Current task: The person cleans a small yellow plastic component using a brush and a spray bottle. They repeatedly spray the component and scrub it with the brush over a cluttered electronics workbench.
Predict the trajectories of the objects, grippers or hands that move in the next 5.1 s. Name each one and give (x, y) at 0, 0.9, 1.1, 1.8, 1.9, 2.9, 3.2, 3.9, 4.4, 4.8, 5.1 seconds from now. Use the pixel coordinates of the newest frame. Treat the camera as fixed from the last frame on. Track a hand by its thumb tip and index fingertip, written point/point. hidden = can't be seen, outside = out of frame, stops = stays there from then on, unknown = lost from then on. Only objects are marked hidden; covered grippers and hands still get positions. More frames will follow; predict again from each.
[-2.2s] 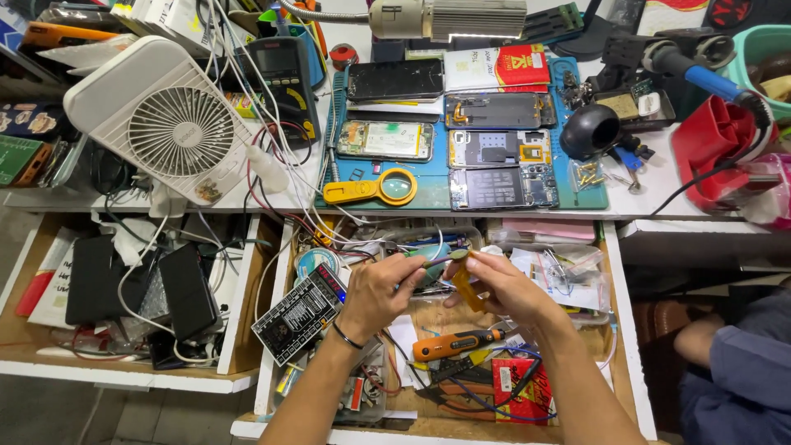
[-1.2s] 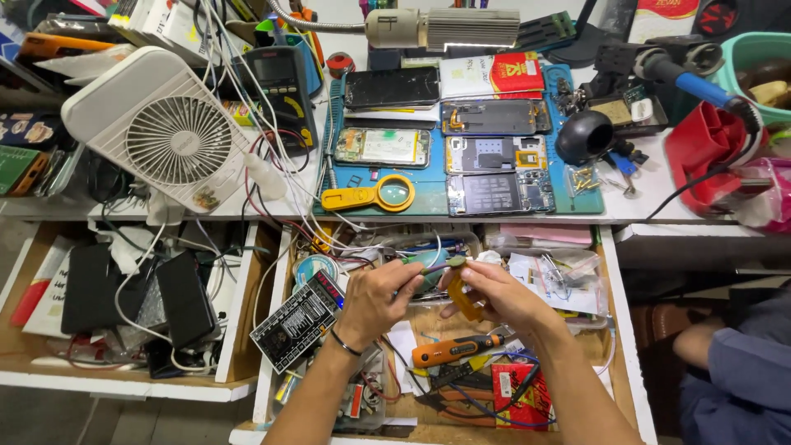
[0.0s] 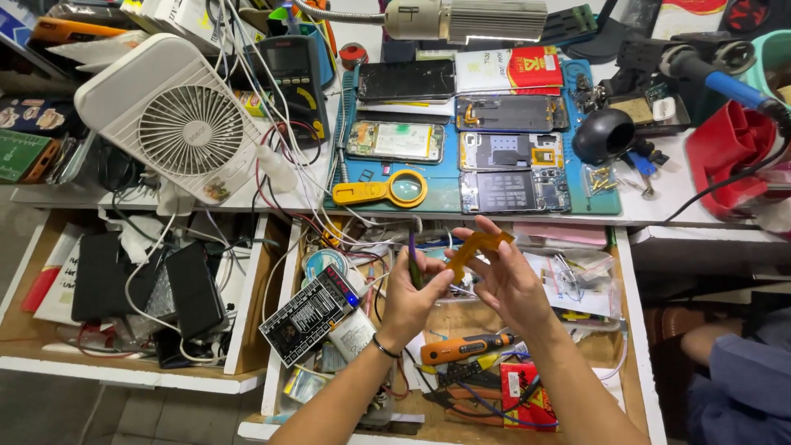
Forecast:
yellow-orange flex ribbon cable: (472, 247) (461, 270) (456, 282) (494, 295) (491, 298) (494, 275) (492, 294) (491, 297) (487, 296) (496, 275) (492, 295)
purple and green toothbrush: (413, 257) (402, 251) (404, 252) (444, 262) (446, 259) (440, 259) (442, 260) (437, 262) (444, 260) stops
left hand: (453, 271)/(425, 269) (439, 270)/(413, 269) (441, 270)/(412, 269) (437, 272)/(444, 261) (439, 269)/(445, 257) (432, 270)/(439, 259) (434, 269)/(441, 260) (430, 271)/(439, 262) (435, 269)/(442, 259) stops
right hand: (506, 243)/(479, 219) (458, 269)/(453, 279) (452, 279)/(447, 293) (484, 251)/(466, 254) (480, 255)/(463, 258) (492, 249)/(475, 247) (483, 255)/(467, 253) (477, 258)/(460, 259) (472, 259)/(458, 264) (495, 249)/(479, 250) (483, 257)/(465, 257)

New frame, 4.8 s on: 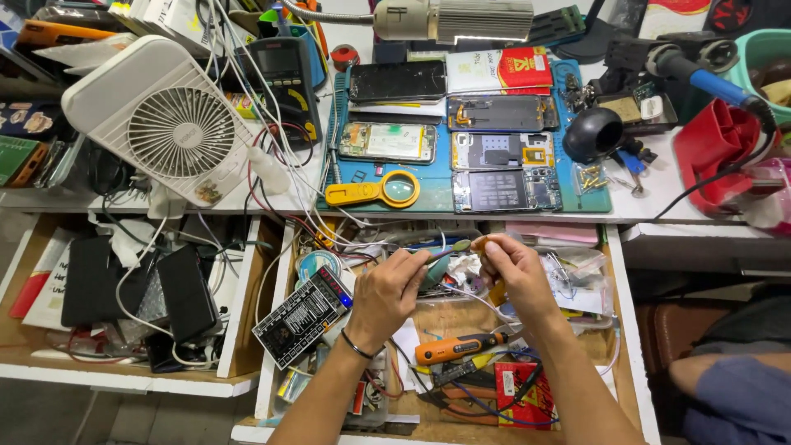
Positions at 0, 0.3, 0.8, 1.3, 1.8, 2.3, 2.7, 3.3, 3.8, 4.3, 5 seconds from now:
yellow-orange flex ribbon cable: (489, 272) (486, 293) (493, 286) (485, 293) (491, 269) (483, 278) (486, 284) (484, 292) (489, 274) (490, 273) (485, 295)
right hand: (488, 247)/(473, 248) (477, 255)/(459, 255) (485, 247)/(468, 249) (476, 254)/(459, 253) (492, 242)/(476, 245) (478, 249)/(462, 251) (479, 248)/(462, 250) (474, 252)/(458, 256) (486, 245)/(467, 248) (489, 246)/(472, 249) (474, 253)/(455, 254)

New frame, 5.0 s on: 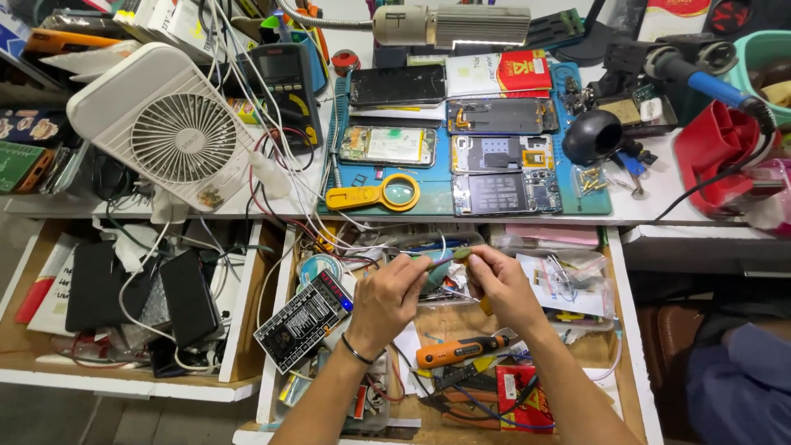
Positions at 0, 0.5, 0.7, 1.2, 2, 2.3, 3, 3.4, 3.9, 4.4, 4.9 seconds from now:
yellow-orange flex ribbon cable: (484, 299) (484, 299) (485, 297) (483, 297) (480, 284) (478, 298) (478, 291) (479, 294) (478, 286) (476, 289) (475, 294)
purple and green toothbrush: (434, 263) (433, 263) (432, 261) (437, 264) (430, 262) (429, 265) (426, 255) (432, 262) (422, 250) (422, 251) (433, 265)
left hand: (426, 275)/(433, 263) (425, 272)/(432, 264) (425, 271)/(430, 263) (427, 276)/(432, 266) (422, 273)/(429, 262) (422, 275)/(427, 265) (420, 266)/(426, 255) (425, 273)/(430, 264) (416, 262)/(419, 253) (413, 266)/(419, 257) (425, 277)/(430, 267)

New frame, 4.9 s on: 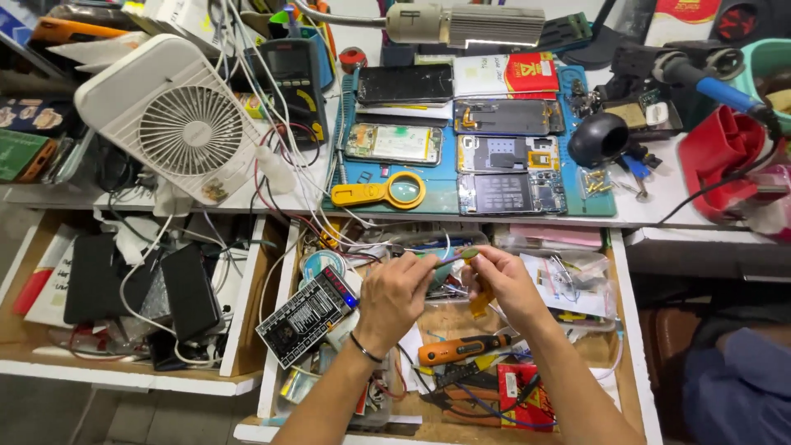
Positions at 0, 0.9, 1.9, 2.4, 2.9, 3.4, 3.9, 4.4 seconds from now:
yellow-orange flex ribbon cable: (481, 293) (482, 294) (482, 289) (486, 287) (484, 292) (481, 287) (484, 283) (484, 269)
purple and green toothbrush: (441, 262) (442, 259) (427, 245) (434, 247) (446, 262) (433, 252) (425, 242) (423, 253)
left hand: (433, 273)/(438, 263) (435, 269)/(439, 260) (419, 253)/(424, 245) (422, 258)/(429, 251) (436, 271)/(443, 261) (424, 262)/(429, 256) (414, 251)/(420, 245) (460, 272)/(437, 269)
right hand: (476, 257)/(459, 252) (475, 256)/(458, 251) (476, 258)/(460, 253) (480, 254)/(465, 250) (477, 256)/(459, 253) (477, 253)/(460, 249) (483, 254)/(466, 248) (499, 248)/(490, 233)

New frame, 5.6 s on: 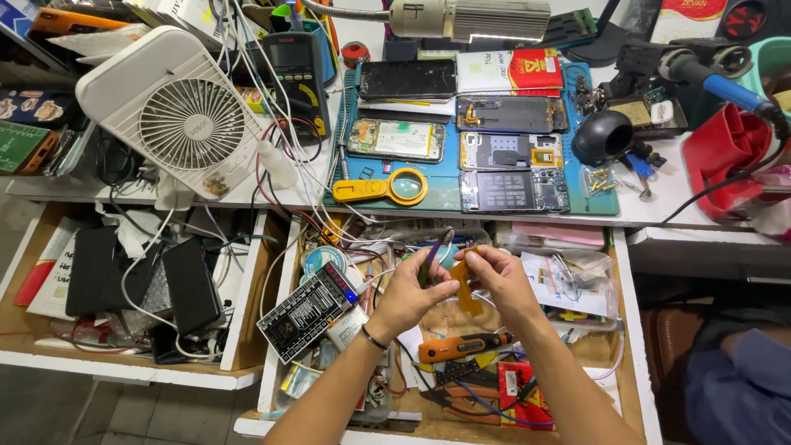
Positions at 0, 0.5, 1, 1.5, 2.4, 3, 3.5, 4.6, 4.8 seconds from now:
yellow-orange flex ribbon cable: (463, 283) (464, 282) (465, 280) (461, 283) (462, 281) (517, 240) (473, 264) (444, 294) (442, 298)
purple and green toothbrush: (431, 257) (433, 245) (431, 238) (442, 258) (436, 260) (454, 331) stops
teal rubber squeeze bulb blower: (442, 260) (442, 260) (442, 260) (442, 260) (442, 260) (434, 269) (433, 271) (447, 229) (447, 227)
left hand: (462, 287)/(439, 281) (424, 256)/(434, 245) (423, 250)/(430, 238) (432, 268)/(442, 255) (429, 270)/(439, 256) (440, 276)/(442, 265) (445, 278)/(439, 248) (450, 220)/(436, 231) (454, 218)/(439, 222)
right hand: (467, 257)/(456, 256) (475, 253)/(458, 255) (474, 254)/(459, 259) (470, 256)/(456, 260) (470, 250)/(455, 255) (550, 224)/(531, 216) (489, 238)/(475, 235) (450, 262)/(440, 270) (447, 266)/(438, 276)

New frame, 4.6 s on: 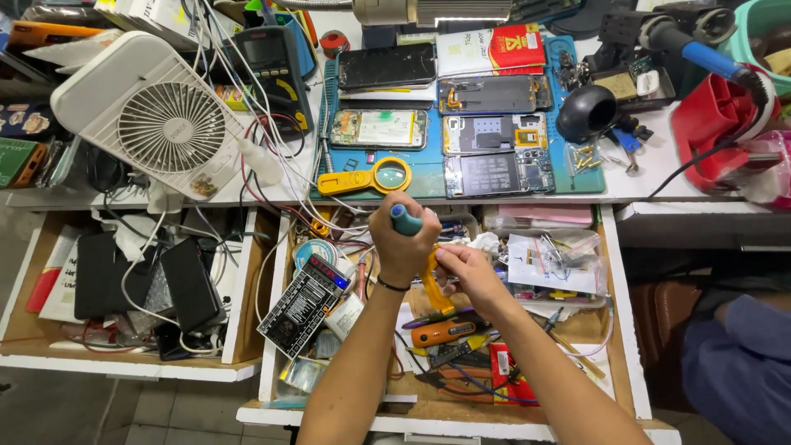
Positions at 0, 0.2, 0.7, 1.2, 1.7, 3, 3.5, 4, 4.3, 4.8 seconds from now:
yellow-orange flex ribbon cable: (431, 283) (429, 286) (433, 292) (431, 285) (432, 291) (434, 290) (470, 227) (471, 226) (468, 227) (449, 247)
teal rubber squeeze bulb blower: (407, 224) (404, 225) (415, 232) (402, 230) (415, 231) (405, 232) (427, 247) (422, 241) (432, 244) (414, 234)
left hand: (428, 211)/(415, 222) (430, 209)/(415, 213) (439, 219)/(423, 227) (425, 215)/(411, 230) (442, 220)/(425, 219) (429, 219)/(414, 226) (459, 238)/(445, 236) (446, 232)/(432, 241) (456, 235)/(443, 240) (441, 222)/(423, 230)
right hand: (436, 251)/(426, 259) (433, 255)/(425, 265) (434, 257)/(428, 267) (434, 254)/(427, 264) (433, 255)/(427, 268) (433, 255)/(426, 264) (473, 229)/(463, 224) (489, 224)/(479, 213) (485, 228)/(476, 214) (457, 238)/(449, 229)

